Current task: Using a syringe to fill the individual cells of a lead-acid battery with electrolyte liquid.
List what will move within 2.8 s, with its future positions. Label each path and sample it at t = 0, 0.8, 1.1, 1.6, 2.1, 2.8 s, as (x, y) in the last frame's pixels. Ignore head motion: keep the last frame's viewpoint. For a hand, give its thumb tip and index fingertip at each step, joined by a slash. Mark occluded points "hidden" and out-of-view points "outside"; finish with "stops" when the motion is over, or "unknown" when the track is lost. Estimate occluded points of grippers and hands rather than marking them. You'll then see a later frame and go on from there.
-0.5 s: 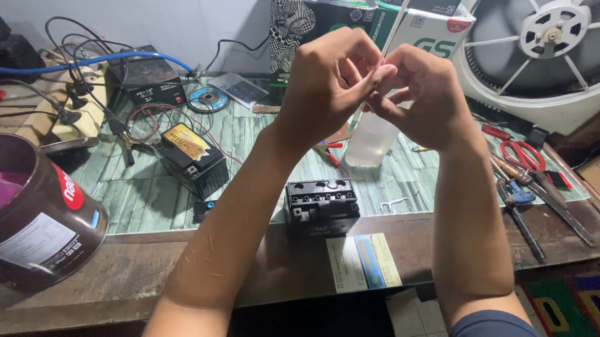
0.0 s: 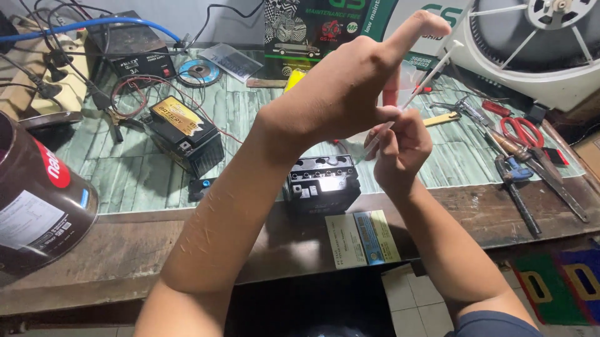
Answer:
thin clear syringe with white plunger: (411, 99) (377, 112) (366, 119) (371, 123) stops
left hand: (390, 115)/(440, 44) (363, 108)/(414, 48) (359, 122)/(396, 52) (362, 117)/(406, 60) (372, 141)/(410, 57) (417, 65)/(391, 132)
right hand: (387, 128)/(385, 134) (360, 131)/(363, 133) (356, 130)/(357, 131) (361, 129)/(357, 135) (355, 140)/(365, 145) (355, 143)/(363, 149)

